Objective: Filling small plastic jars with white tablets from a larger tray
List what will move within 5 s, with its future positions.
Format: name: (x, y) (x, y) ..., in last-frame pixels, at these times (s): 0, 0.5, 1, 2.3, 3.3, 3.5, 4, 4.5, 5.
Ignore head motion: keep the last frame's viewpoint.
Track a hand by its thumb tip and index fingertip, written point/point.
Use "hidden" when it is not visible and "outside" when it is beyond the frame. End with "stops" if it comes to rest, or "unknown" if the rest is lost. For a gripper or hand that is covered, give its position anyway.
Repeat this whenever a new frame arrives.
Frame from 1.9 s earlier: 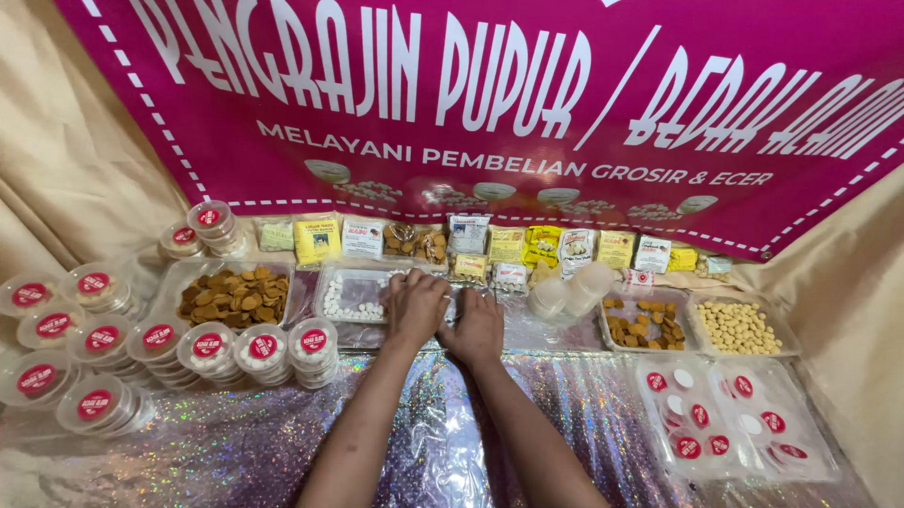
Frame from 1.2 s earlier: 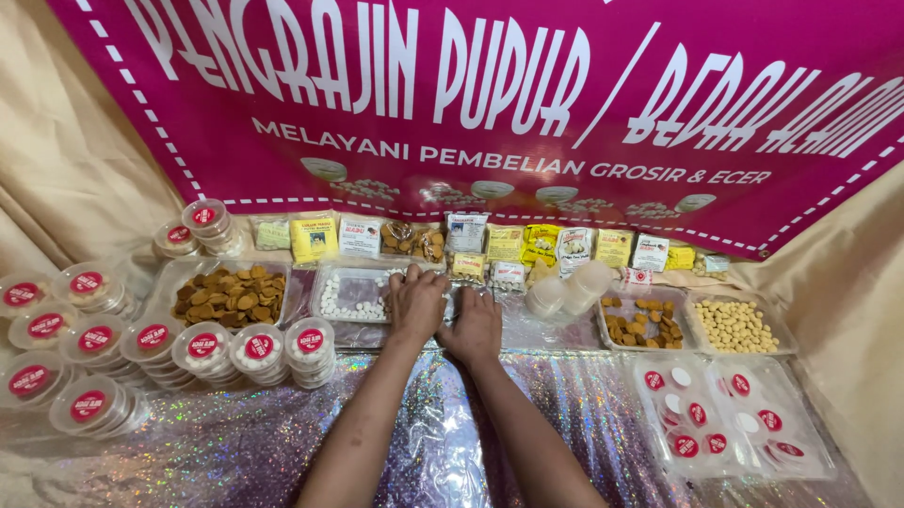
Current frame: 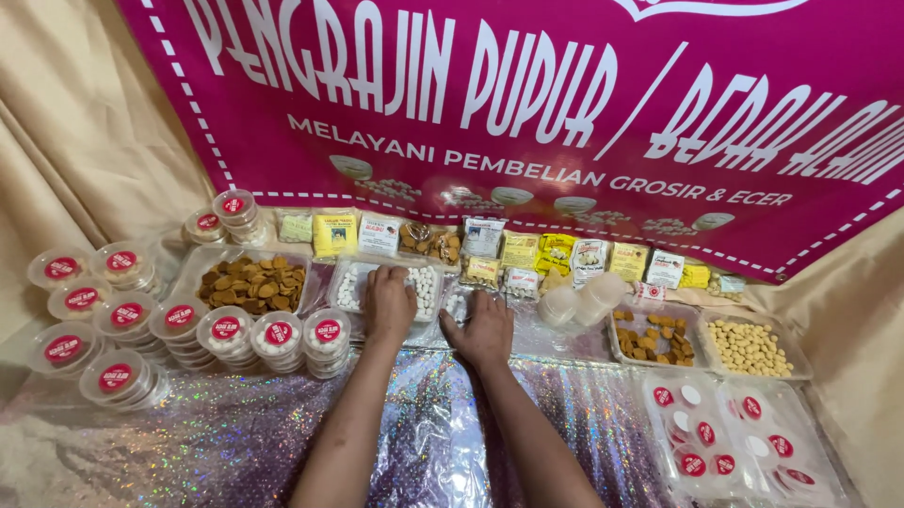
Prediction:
handful of white tablets: hidden (394, 278) (394, 280) (398, 280) (443, 299) (443, 298) hidden hidden hidden
left hand: (409, 291)/(407, 278) (407, 282)/(405, 276) (414, 288)/(407, 281) (411, 288)/(409, 280) (458, 306)/(458, 305) (460, 304)/(458, 306) (453, 291)/(452, 291) (419, 289)/(422, 281) (419, 291)/(420, 283)
right hand: (438, 314)/(474, 307) (440, 313)/(474, 308) (440, 313)/(474, 308) (440, 312)/(475, 304) (456, 321)/(473, 303) (455, 319)/(473, 304) (446, 315)/(473, 303) (438, 310)/(473, 305) (442, 321)/(480, 307)

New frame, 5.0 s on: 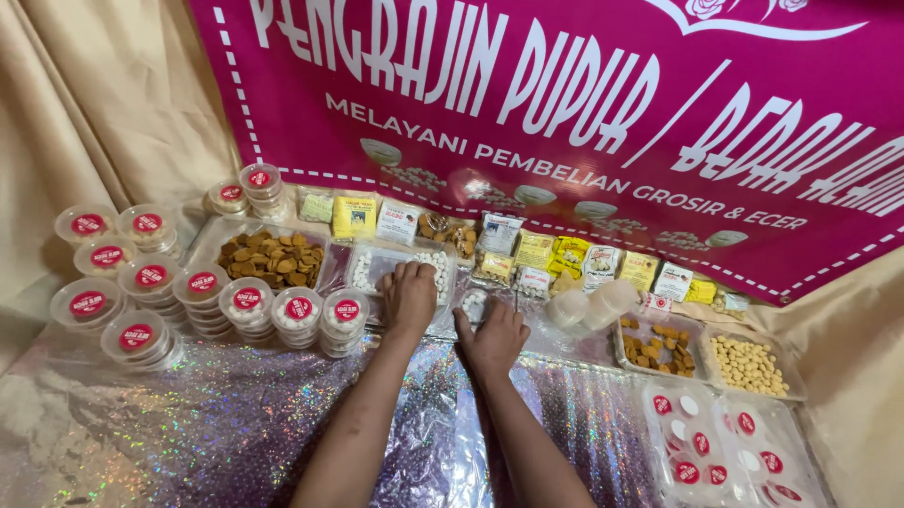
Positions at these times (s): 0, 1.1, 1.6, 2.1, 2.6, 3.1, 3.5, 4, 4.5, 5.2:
handful of white tablets: hidden (414, 277) (414, 275) (464, 283) (472, 291) (473, 289) (456, 285) (435, 279) (414, 274) (415, 270)
left hand: (431, 283)/(434, 275) (437, 285)/(425, 276) (437, 283)/(427, 278) (482, 293)/(478, 283) (482, 299)/(483, 294) (482, 299)/(484, 292) (470, 281)/(471, 276) (429, 288)/(430, 282) (431, 283)/(428, 278) (437, 280)/(428, 276)
right hand: (453, 314)/(491, 304) (455, 311)/(490, 308) (457, 307)/(491, 303) (469, 298)/(492, 303) (478, 309)/(491, 301) (476, 310)/(491, 301) (465, 309)/(490, 303) (458, 304)/(490, 303) stops

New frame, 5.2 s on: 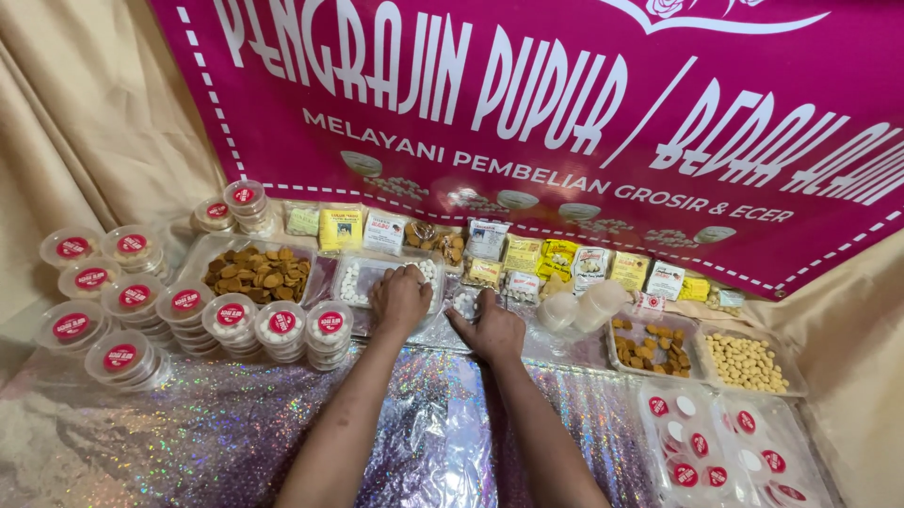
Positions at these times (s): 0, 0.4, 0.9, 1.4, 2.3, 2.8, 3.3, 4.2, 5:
handful of white tablets: (407, 279) (420, 279) (472, 294) (462, 297) (463, 293) (426, 287) (387, 280) (391, 273) (460, 285)
left hand: (428, 288)/(420, 285) (439, 284)/(431, 279) (488, 298)/(485, 292) (469, 303)/(467, 292) (469, 303)/(470, 298) (429, 279)/(436, 263) (396, 294)/(401, 281) (403, 288)/(403, 279) (465, 297)/(467, 288)
right hand: (448, 310)/(482, 310) (449, 309)/(482, 309) (467, 316)/(483, 311) (467, 312)/(481, 310) (467, 311)/(481, 306) (448, 306)/(483, 307) (448, 305)/(481, 304) (449, 304)/(483, 302) (459, 302)/(483, 306)

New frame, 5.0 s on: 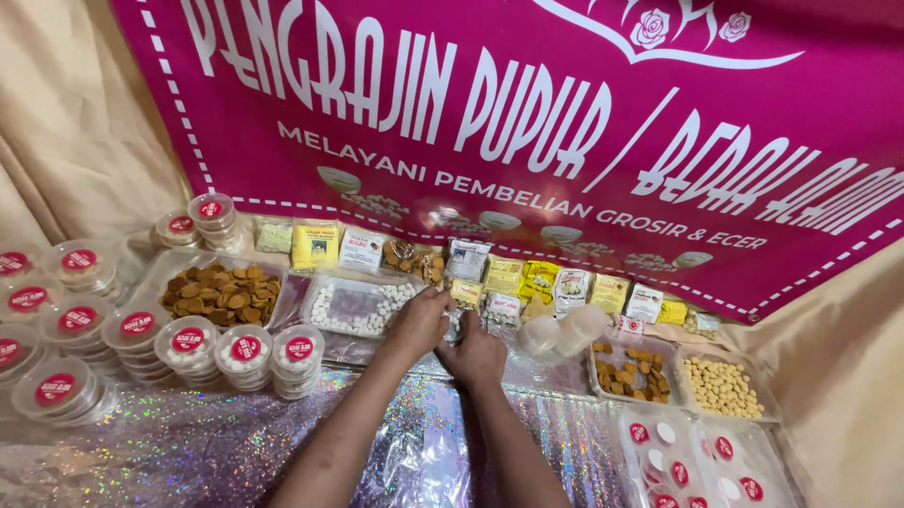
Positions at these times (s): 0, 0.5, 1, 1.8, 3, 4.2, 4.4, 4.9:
handful of white tablets: (439, 308) (448, 317) (448, 321) hidden (367, 305) (377, 295) stops
left hand: (445, 320)/(447, 311) (447, 329)/(450, 328) (447, 331)/(458, 328) (429, 291)/(436, 287) (379, 319)/(378, 310) (387, 310)/(389, 306) (387, 309)/(390, 302) (392, 303)/(394, 294)

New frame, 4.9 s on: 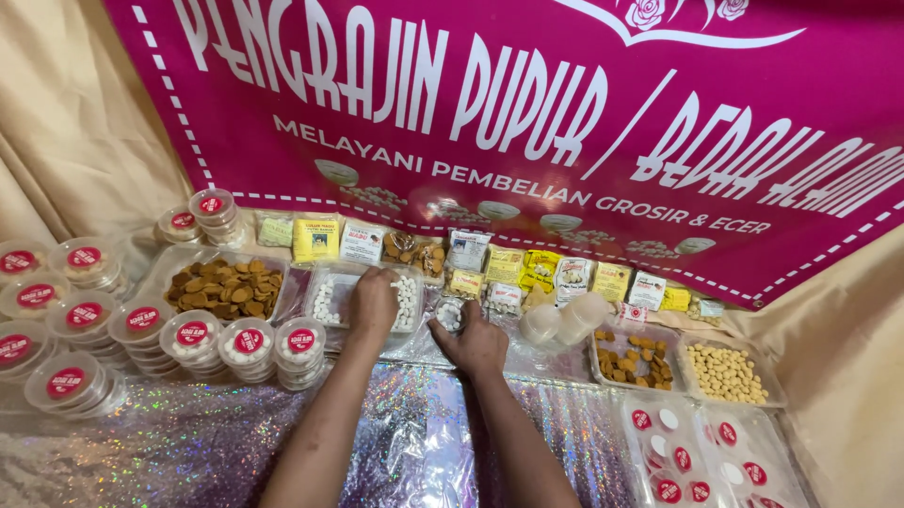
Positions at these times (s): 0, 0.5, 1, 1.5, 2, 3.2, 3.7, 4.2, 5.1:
handful of white tablets: (381, 282) (387, 283) (407, 287) (442, 308) (444, 309) hidden hidden hidden (388, 279)
left hand: (395, 292)/(397, 283) (403, 296)/(404, 286) (424, 297)/(425, 288) (453, 313)/(454, 305) (453, 317)/(456, 309) (468, 263)/(469, 250) unknown

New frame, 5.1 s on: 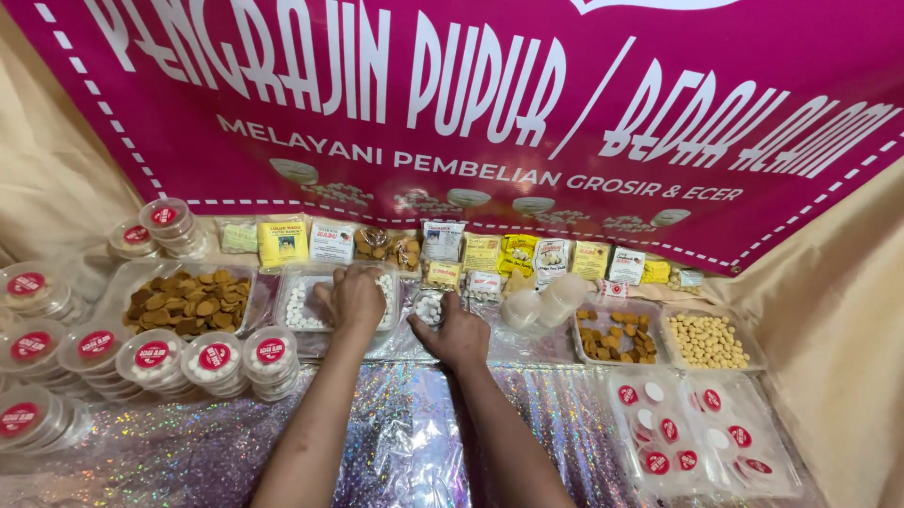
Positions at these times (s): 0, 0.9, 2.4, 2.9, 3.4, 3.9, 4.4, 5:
handful of white tablets: (364, 279) (361, 282) (422, 302) (423, 305) stops
left hand: (375, 289)/(381, 279) (372, 293)/(371, 285) (430, 307)/(431, 304) (428, 305)/(431, 302) (380, 278)/(386, 269) (388, 289)/(396, 281) (385, 288)/(387, 280) (379, 296)/(383, 283)

